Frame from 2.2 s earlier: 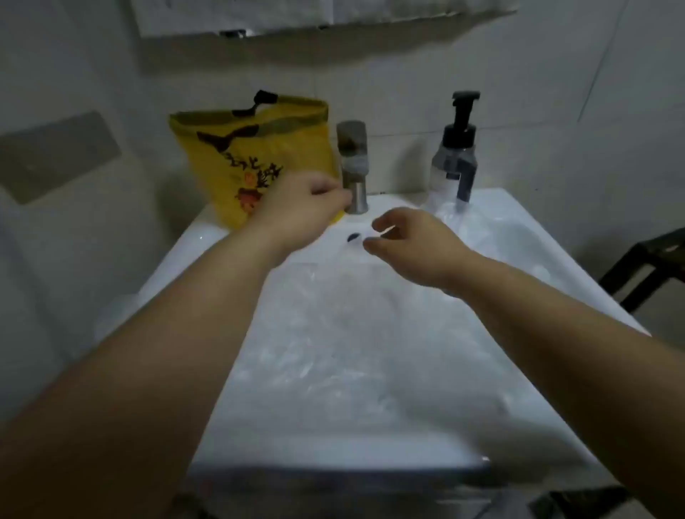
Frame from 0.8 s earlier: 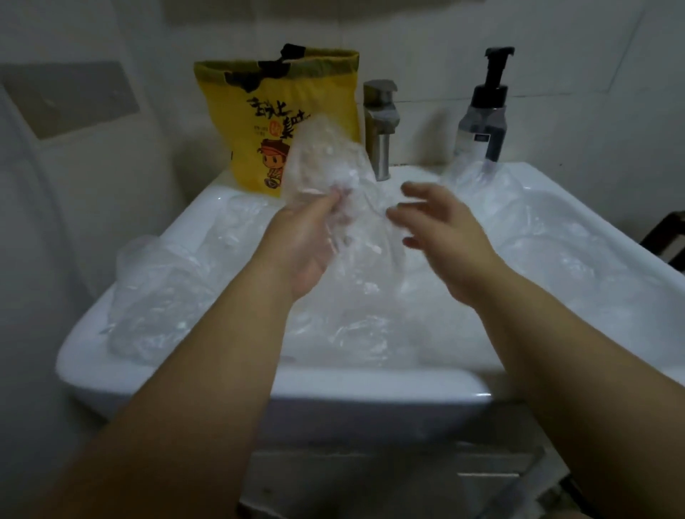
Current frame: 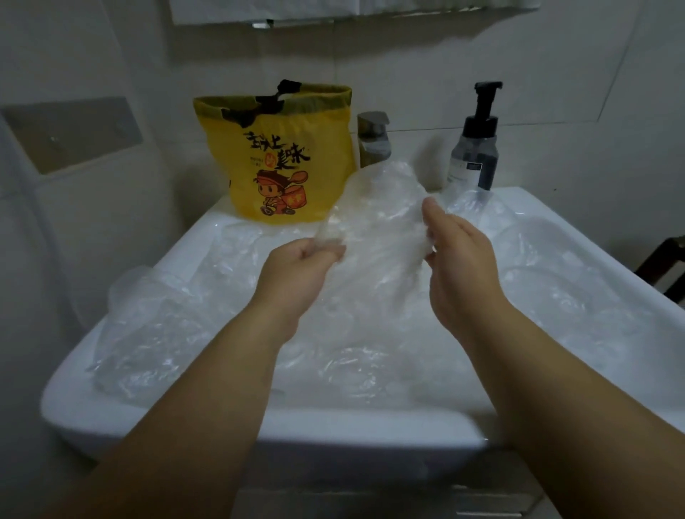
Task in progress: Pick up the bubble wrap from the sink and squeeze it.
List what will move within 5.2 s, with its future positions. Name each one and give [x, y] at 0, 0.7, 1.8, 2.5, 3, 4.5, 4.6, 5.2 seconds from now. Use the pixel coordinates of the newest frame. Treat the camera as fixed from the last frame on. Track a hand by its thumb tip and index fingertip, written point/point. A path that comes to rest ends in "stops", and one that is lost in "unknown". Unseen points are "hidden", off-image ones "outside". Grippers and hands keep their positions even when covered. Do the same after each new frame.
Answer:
clear plastic bubble wrap: [375, 235] [362, 235] [360, 222] [358, 235] [357, 250] [364, 252] [370, 263] [380, 252]
left hand: [342, 236]/[342, 242] [304, 210]/[317, 208] [361, 238]/[360, 243] [277, 196]/[289, 210] [296, 197]/[298, 197] [305, 218]/[261, 196] [314, 219]/[259, 179] [379, 305]/[370, 282]
right hand: [421, 197]/[416, 225] [365, 247]/[405, 194] [353, 265]/[382, 186] [383, 248]/[407, 201] [403, 220]/[423, 195] [403, 213]/[411, 205] [389, 226]/[404, 203] [380, 206]/[399, 198]

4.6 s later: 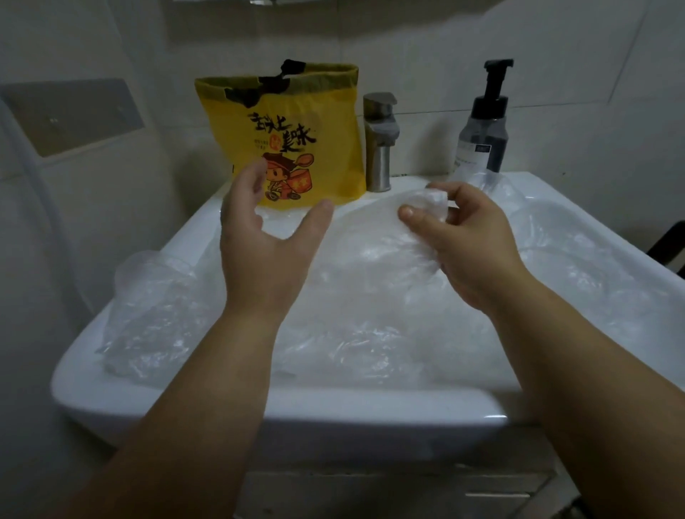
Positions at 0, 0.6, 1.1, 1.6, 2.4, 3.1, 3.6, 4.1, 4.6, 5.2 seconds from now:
clear plastic bubble wrap: [380, 244] [391, 232] [384, 198] [387, 201] [406, 235] [363, 245] [331, 266] [358, 226] [366, 234] [365, 237]
left hand: [325, 197]/[267, 158] [390, 285]/[381, 263] [388, 263]/[371, 241] [394, 279]/[387, 265] [383, 323]/[383, 324] [355, 217]/[359, 233] [331, 247]/[343, 253] [339, 264]/[360, 226] [338, 209]/[355, 223] [347, 243]/[354, 229]
right hand: [400, 205]/[415, 183] [394, 182]/[409, 179] [394, 202]/[377, 208] [366, 211]/[344, 235] [424, 178]/[394, 190] [373, 253]/[372, 191] [367, 289]/[315, 241] [364, 222]/[347, 234] [380, 231]/[400, 226] [372, 241]/[359, 233]

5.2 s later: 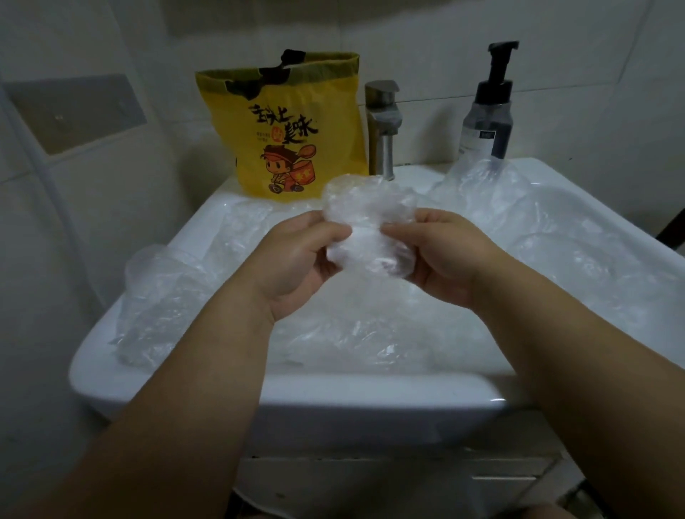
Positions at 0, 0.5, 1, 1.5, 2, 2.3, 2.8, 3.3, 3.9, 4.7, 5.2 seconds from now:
clear plastic bubble wrap: [369, 227] [365, 229] [379, 241] [366, 246] [366, 240] [364, 237] [340, 212] [335, 228] [367, 232] [360, 231] [366, 237]
left hand: [351, 233]/[357, 219] [343, 231]/[347, 216] [343, 239]/[363, 244] [362, 257]/[357, 238] [353, 239]/[354, 216] [345, 215]/[350, 226] [378, 216]/[383, 225] [336, 191]/[360, 213] [344, 223]/[347, 237] [351, 234]/[345, 226] [344, 239]/[361, 230]
right hand: [376, 231]/[363, 223] [384, 236]/[362, 218] [415, 192]/[397, 221] [376, 259]/[374, 221] [385, 247]/[380, 202] [385, 225]/[385, 229] [374, 218]/[364, 231] [353, 240]/[348, 258] [393, 224]/[389, 229] [377, 239]/[384, 226] [388, 235]/[381, 233]

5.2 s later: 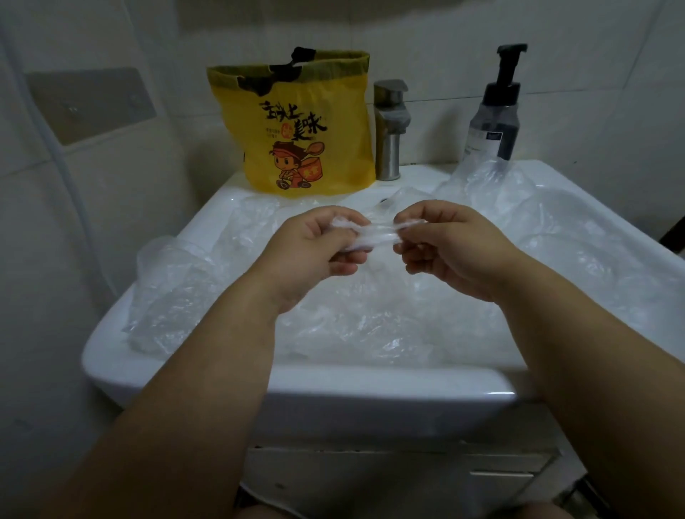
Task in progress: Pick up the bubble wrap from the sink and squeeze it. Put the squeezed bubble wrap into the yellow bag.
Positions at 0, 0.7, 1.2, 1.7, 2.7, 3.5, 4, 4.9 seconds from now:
clear plastic bubble wrap: [374, 233] [368, 228] [328, 216] [347, 170] hidden hidden hidden hidden
clear plastic bubble wrap: hidden hidden hidden hidden hidden [386, 219] [375, 192] [382, 237]
left hand: [352, 234]/[370, 226] [356, 227]/[343, 212] [357, 195]/[391, 226] [317, 150]/[320, 150] [258, 56]/[265, 47] [378, 198]/[366, 196] [334, 181]/[340, 180] [377, 183]/[376, 188]
right hand: [395, 231]/[389, 229] [387, 233]/[380, 222] [357, 235]/[344, 241] [377, 180]/[370, 197] [320, 25]/[331, 1] [396, 200]/[378, 199] [408, 154]/[430, 151] [379, 204]/[380, 171]

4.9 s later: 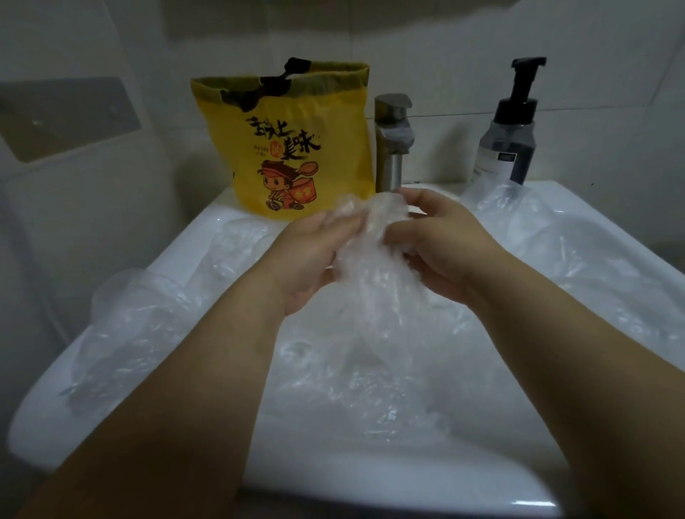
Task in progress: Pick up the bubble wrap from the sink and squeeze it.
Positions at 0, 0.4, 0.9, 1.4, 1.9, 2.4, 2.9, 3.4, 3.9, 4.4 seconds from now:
clear plastic bubble wrap: [380, 273] [369, 250] [391, 212] [362, 230] [378, 252] [369, 248] [374, 224] [373, 251] [382, 226] [389, 250]
left hand: [375, 213]/[374, 215] [335, 201]/[348, 191] [327, 177]/[329, 190] [314, 192]/[323, 196] [375, 190]/[347, 174] [302, 151]/[349, 184] [311, 179]/[327, 181] [336, 235]/[322, 200] [313, 205]/[320, 197] [362, 221]/[317, 179]
right hand: [377, 237]/[379, 197] [360, 223]/[359, 237] [424, 168]/[413, 180] [399, 202]/[386, 206] [373, 198]/[378, 216] [380, 201]/[369, 227] [422, 178]/[419, 187] [398, 248]/[420, 192] [434, 187]/[427, 186] [412, 190]/[423, 193]

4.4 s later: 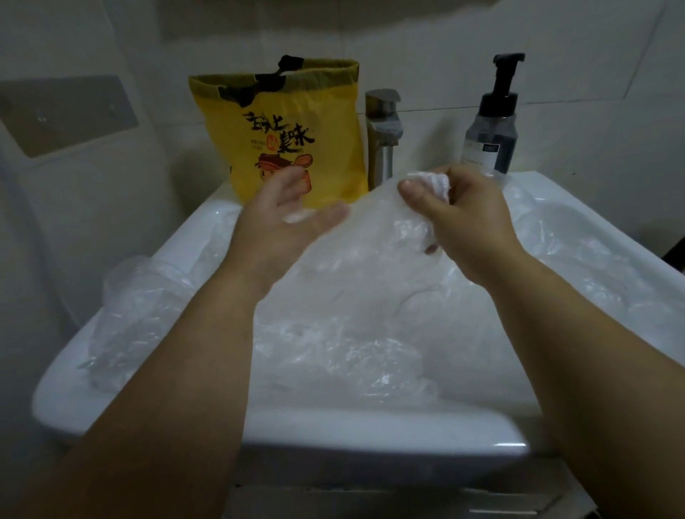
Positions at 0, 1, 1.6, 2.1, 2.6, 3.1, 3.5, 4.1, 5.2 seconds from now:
clear plastic bubble wrap: [380, 233] [379, 190] [407, 197] [354, 248] [325, 224] [351, 210] [371, 210] [355, 219] [363, 240]
left hand: [355, 206]/[312, 170] [367, 214]/[362, 219] [385, 273]/[382, 274] [364, 233]/[370, 232] [329, 220]/[340, 227] [351, 230]/[358, 206] [356, 214]/[368, 212] [334, 204]/[340, 202] [351, 209]/[354, 239]
right hand: [400, 177]/[410, 180] [374, 183]/[367, 195] [395, 171]/[371, 192] [361, 210]/[337, 228] [376, 235]/[349, 166] [357, 197]/[354, 223] [369, 199]/[375, 191] [362, 224]/[350, 211] [372, 208]/[379, 241]

